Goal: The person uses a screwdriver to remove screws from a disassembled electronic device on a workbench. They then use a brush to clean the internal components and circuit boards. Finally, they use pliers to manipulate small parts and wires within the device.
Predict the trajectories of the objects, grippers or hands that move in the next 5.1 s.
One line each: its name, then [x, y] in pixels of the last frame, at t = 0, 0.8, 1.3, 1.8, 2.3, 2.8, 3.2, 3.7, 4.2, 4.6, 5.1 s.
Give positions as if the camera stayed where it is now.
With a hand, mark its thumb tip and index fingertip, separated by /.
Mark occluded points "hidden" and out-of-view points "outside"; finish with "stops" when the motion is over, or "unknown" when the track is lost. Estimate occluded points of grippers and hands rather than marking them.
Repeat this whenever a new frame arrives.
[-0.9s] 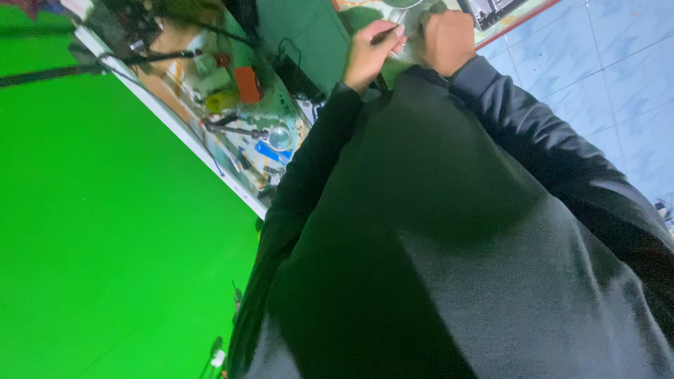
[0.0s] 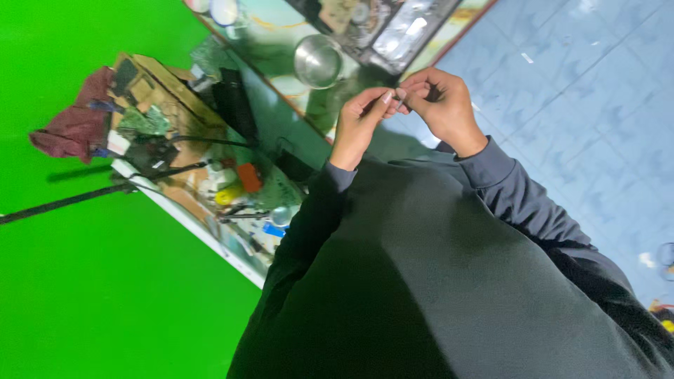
small grey electronic component: [399, 96] outside outside outside outside outside outside outside outside outside outside
left hand: [386, 98]/[394, 95] outside/[548, 2] outside outside outside outside outside outside outside outside outside
right hand: [403, 93]/[404, 88] outside outside outside outside outside outside outside outside outside outside

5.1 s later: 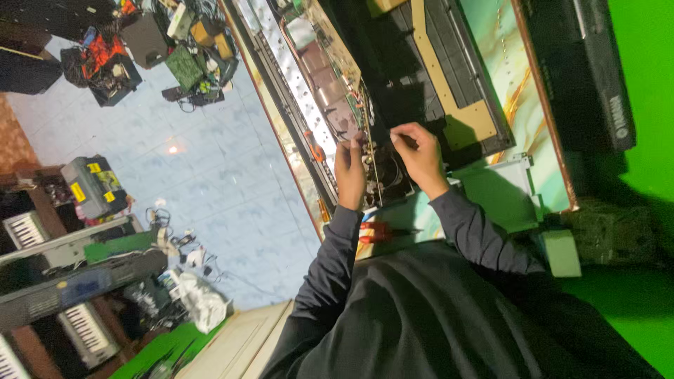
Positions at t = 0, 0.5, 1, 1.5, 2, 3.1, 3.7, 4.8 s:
left hand: [356, 140]/[362, 135] [349, 146]/[355, 148] [345, 148]/[352, 150] [347, 144]/[346, 133] [373, 144]/[370, 141] [364, 143]/[359, 129] [353, 148]/[354, 147] [356, 145]/[361, 143]

